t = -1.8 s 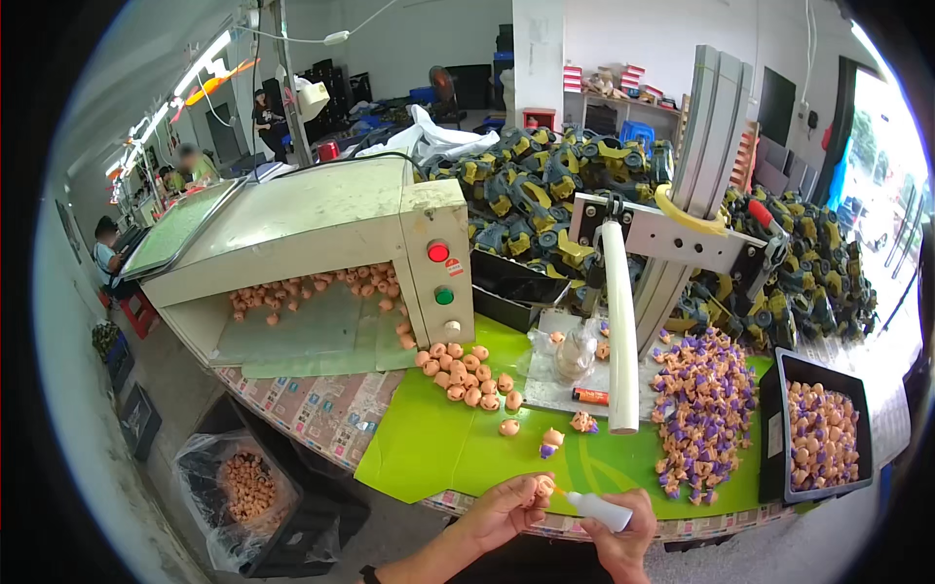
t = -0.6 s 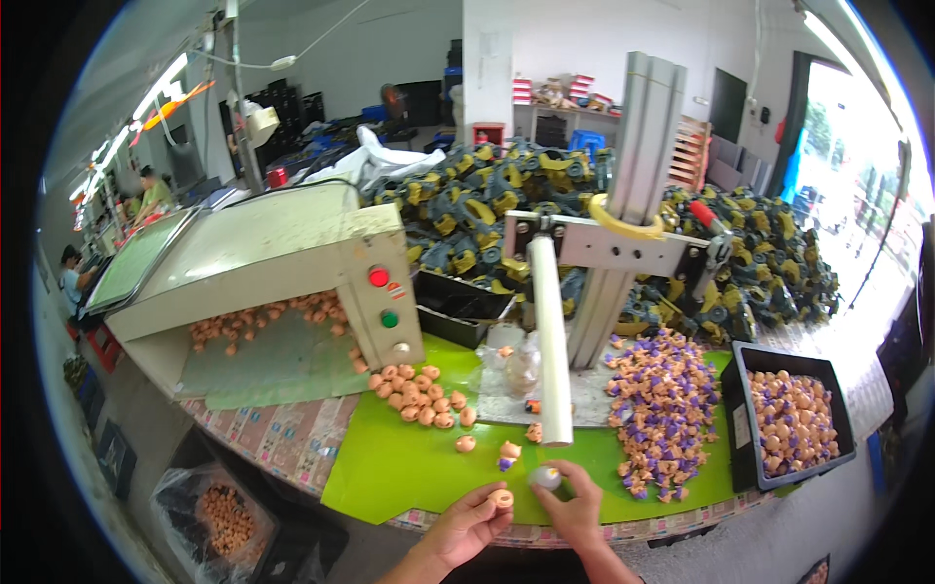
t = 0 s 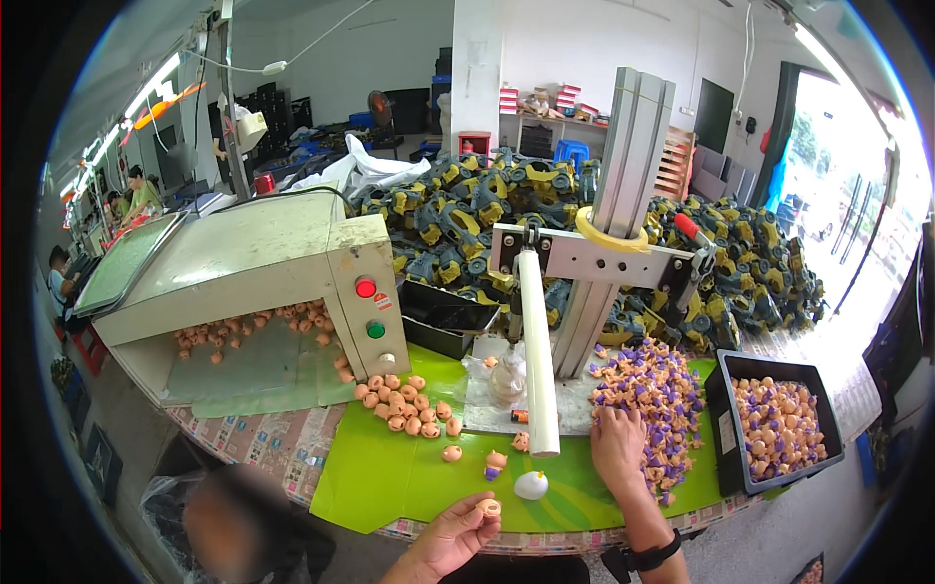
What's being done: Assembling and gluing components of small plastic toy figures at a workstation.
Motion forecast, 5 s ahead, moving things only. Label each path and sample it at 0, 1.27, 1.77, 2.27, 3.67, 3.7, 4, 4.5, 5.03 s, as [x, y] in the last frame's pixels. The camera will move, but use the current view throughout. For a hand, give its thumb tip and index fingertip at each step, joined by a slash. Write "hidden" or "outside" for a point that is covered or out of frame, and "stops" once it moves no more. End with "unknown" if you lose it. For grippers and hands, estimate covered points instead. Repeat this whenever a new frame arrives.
white press lever: [538, 350] [538, 350] [538, 350] [532, 139] [527, 193] [527, 193] [527, 193] [528, 185] [543, 335]
peach toy head: [488, 508] [523, 530] [508, 522] [467, 508] [507, 377] [507, 377] [508, 378] [511, 378] hidden
purple and peach toy body: hidden [543, 526] [521, 511] [465, 493] [507, 370] [507, 369] [510, 371] [511, 371] hidden
left hand: [476, 514]/[489, 498] [511, 532]/[527, 526] [492, 519]/[509, 516] [460, 512]/[479, 511] [510, 379]/[505, 369] [510, 380]/[505, 367] [507, 385]/[501, 370] [510, 381]/[502, 370] [496, 398]/[496, 386]
right hand: [602, 428]/[603, 416] [541, 533]/[542, 519] [533, 502]/[530, 481] [515, 230]/[518, 184] [742, 422]/[748, 408] [735, 423]/[741, 409] [660, 410]/[661, 396] [503, 206]/[540, 183] [512, 415]/[511, 384]

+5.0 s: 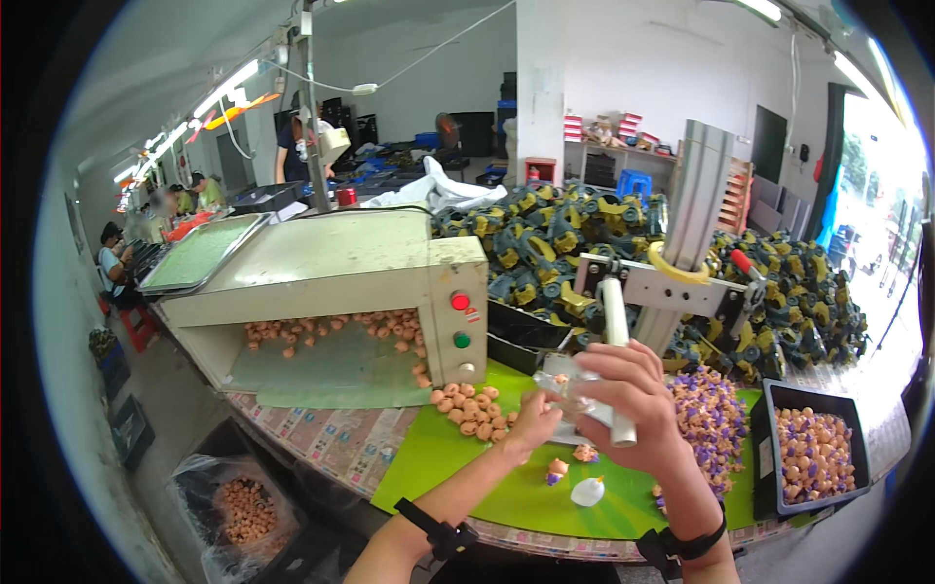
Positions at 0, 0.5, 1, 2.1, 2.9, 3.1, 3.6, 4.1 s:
white glue bottle: [587, 491] [587, 491] [606, 524] [602, 540] [584, 496] stops
peach toy head: hidden [514, 500] [541, 516] [543, 518] [532, 516] [530, 518] [531, 522] [545, 526]
left hand: [560, 413]/[561, 402] [509, 494]/[524, 490] [528, 519]/[541, 505] [532, 519]/[542, 508] [525, 527]/[525, 508] [523, 529]/[524, 510] [524, 533]/[528, 511] [536, 531]/[545, 516]
right hand: [590, 416]/[593, 387] [586, 508]/[611, 474] [595, 532]/[614, 514] [582, 549]/[605, 537] [576, 508]/[592, 484] [619, 490]/[629, 462] [652, 447]/[650, 440] [627, 490]/[632, 475]

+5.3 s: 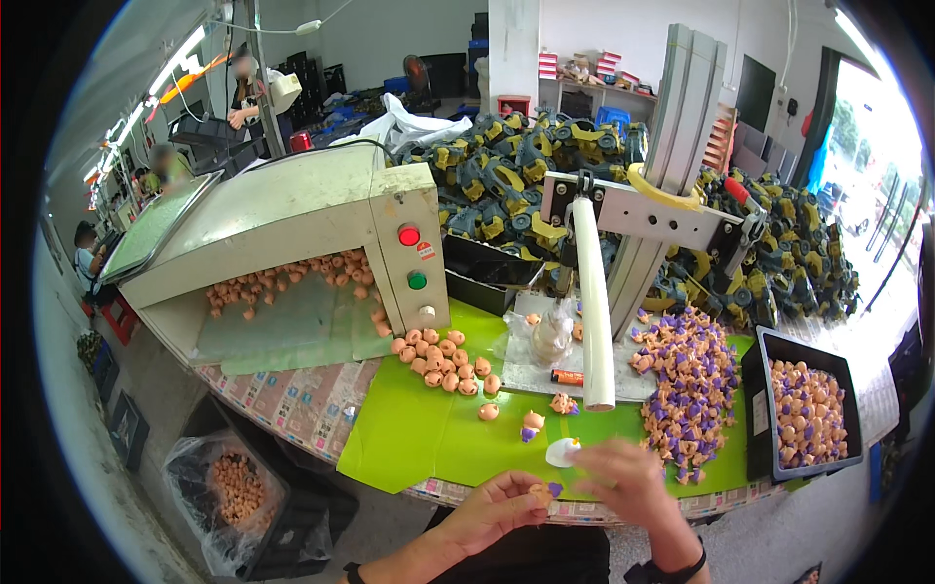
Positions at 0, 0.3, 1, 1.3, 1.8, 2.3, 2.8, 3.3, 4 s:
white press lever: [595, 299] [594, 230] [581, 144] [581, 144] [581, 144] [581, 144] [577, 142] [600, 281] [591, 293]
peach toy head: [539, 495] [518, 491] [493, 484] [483, 462] [517, 358] [545, 339] [548, 339] hidden hidden
purple and peach toy body: [554, 489] [528, 480] [500, 473] [485, 447] [512, 343] [544, 331] [550, 329] hidden hidden
left hand: [531, 500]/[541, 489] [510, 491]/[519, 482] [487, 484]/[494, 477] [476, 464]/[485, 455] [515, 355]/[521, 352] [547, 343]/[543, 330] [552, 344]/[545, 329] [542, 354]/[540, 329] [450, 381]/[433, 342]
right hand: [575, 484]/[572, 461] [592, 284]/[575, 256] [570, 352]/[564, 339] [583, 359]/[571, 343] [812, 415]/[818, 404] [733, 400]/[738, 386] [556, 170]/[593, 116] [541, 360]/[541, 329] [589, 539]/[596, 514]

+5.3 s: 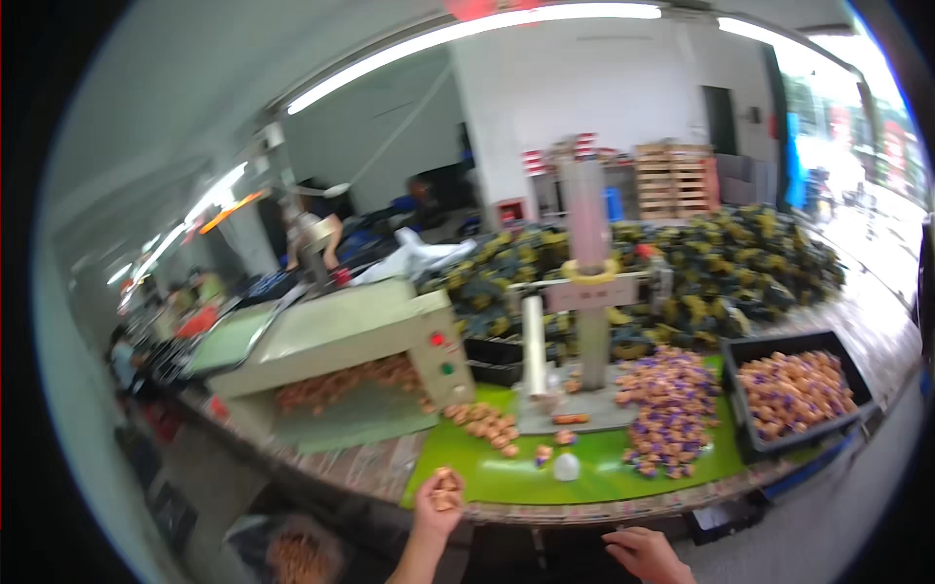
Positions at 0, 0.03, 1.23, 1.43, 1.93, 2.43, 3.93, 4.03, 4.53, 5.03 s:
white glue bottle: [565, 467] [565, 467] [569, 470] [583, 471] [601, 469] [604, 469] [601, 469] [589, 469] [569, 459] [569, 459]
handful of peach toy heads: [446, 492] [449, 498] [506, 533] [512, 523] [536, 508] [537, 516] [521, 502] [520, 499] [516, 507] [541, 508]
peach toy head: hidden hidden [512, 516] [525, 504] [544, 490] [553, 491] [540, 491] [539, 490] [533, 494] [555, 500]
left hand: [437, 477]/[439, 472] [440, 483]/[444, 476] [501, 517]/[515, 507] [509, 500]/[534, 497] [528, 485]/[552, 482] [546, 491]/[562, 486] [539, 502]/[538, 485] [537, 502]/[536, 483] [530, 503]/[531, 485] [545, 502]/[553, 494]
right hand: [616, 548]/[613, 538] [617, 545]/[613, 535] [571, 486]/[579, 464] [577, 490]/[587, 471] [590, 492]/[610, 478] [595, 490]/[610, 478] [594, 491]/[608, 475] [584, 487]/[594, 468] [623, 467]/[617, 452] [586, 496]/[585, 481]

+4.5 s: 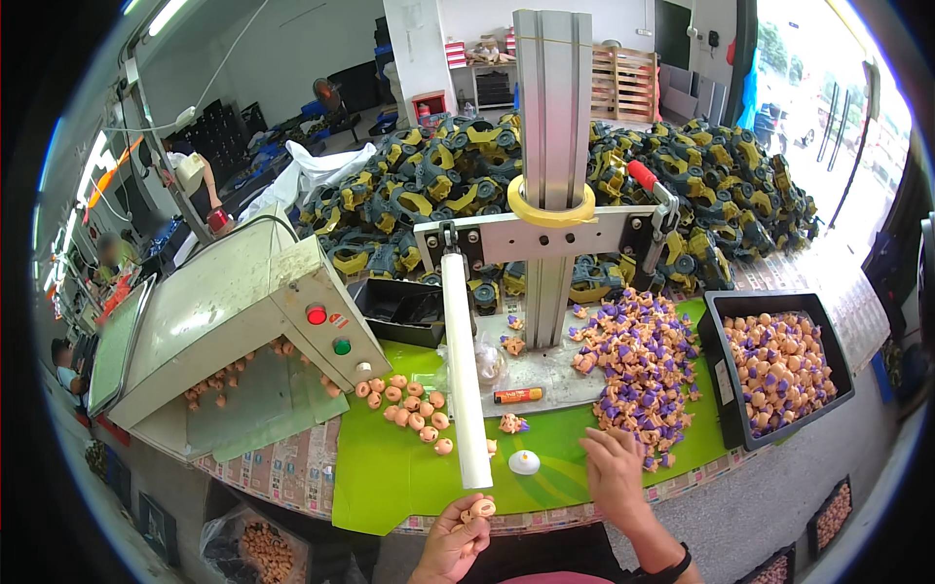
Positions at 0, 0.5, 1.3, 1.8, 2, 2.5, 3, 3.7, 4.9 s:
white press lever: [465, 368] [465, 368] [465, 368] [449, 359] [440, 95] [448, 175] stops
handful of peach toy heads: [466, 526] [496, 524] [483, 530] [475, 534] [457, 549] [438, 536] hidden hidden hidden
peach toy head: [484, 507] [512, 513] [523, 534] [494, 517] [472, 522] [445, 511] hidden hidden [478, 367]
purple and peach toy body: hidden [548, 508] [537, 535] [495, 503] [474, 509] [440, 497] [429, 488] [413, 475] [477, 358]
left hand: [482, 519]/[479, 493] [500, 518]/[508, 503] [511, 534]/[519, 530] [484, 517]/[491, 515] [465, 521]/[472, 523] [433, 508]/[446, 516] [392, 503]/[407, 501] [413, 482]/[424, 480] [486, 368]/[478, 359]
right hand: [591, 460]/[582, 443] [551, 511]/[548, 494] [544, 538]/[535, 528] [465, 427]/[435, 398] [423, 224]/[412, 158] [491, 380]/[475, 365] [712, 367]/[717, 352] [795, 354]/[802, 340] [479, 270]/[480, 219]

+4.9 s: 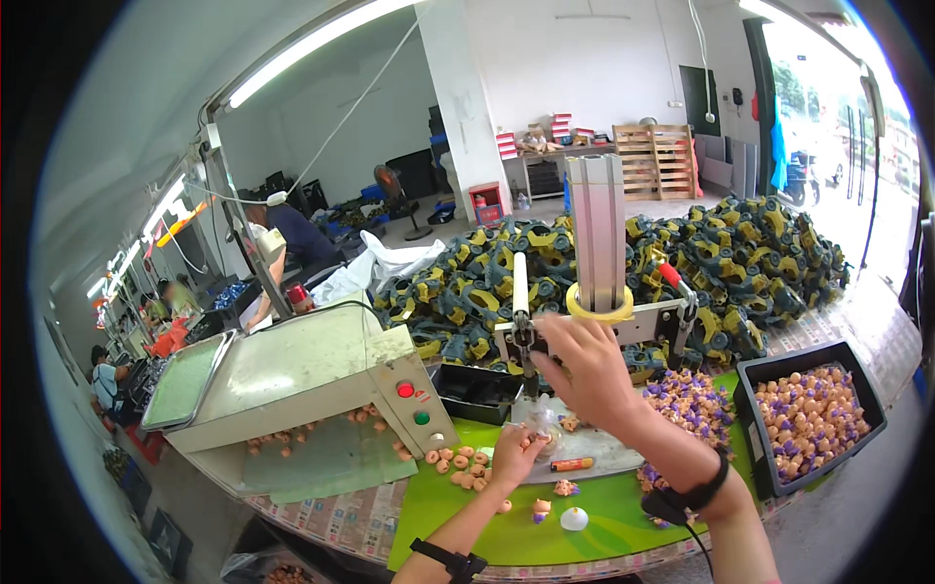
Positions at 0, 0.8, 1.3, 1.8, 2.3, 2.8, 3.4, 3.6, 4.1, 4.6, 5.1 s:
white glue bottle: [574, 518] [575, 521] [576, 523] [600, 546] [596, 554] [593, 555] [597, 553] [602, 536] [576, 522] stops
white press lever: [520, 283] [539, 434] stops
handful of peach toy heads: hidden [513, 508] [502, 565] [517, 574] [522, 578] [525, 582] [518, 578] [515, 578] [505, 580] [508, 583] [536, 574]
peach toy head: hidden hidden [515, 541] [537, 550] [543, 552] [547, 555] [538, 552] [532, 551] [520, 551] [523, 557] [557, 561]
left hand: [543, 442]/[537, 434] [518, 485]/[524, 476] [503, 541]/[516, 528] [530, 551]/[539, 541] [535, 557]/[545, 544] [538, 560]/[546, 545] [534, 563]/[535, 544] [529, 564]/[528, 542] [519, 565]/[513, 540] [522, 568]/[521, 543] [547, 569]/[557, 550]
right hand: [545, 358]/[546, 321] [524, 511]/[508, 488] [579, 537]/[599, 502] [587, 556]/[603, 534] [580, 567]/[601, 547] [578, 569]/[597, 551] [586, 566]/[604, 550] [590, 548]/[606, 524] [610, 522]/[604, 495] [633, 450]/[628, 441] [585, 564]/[581, 552]

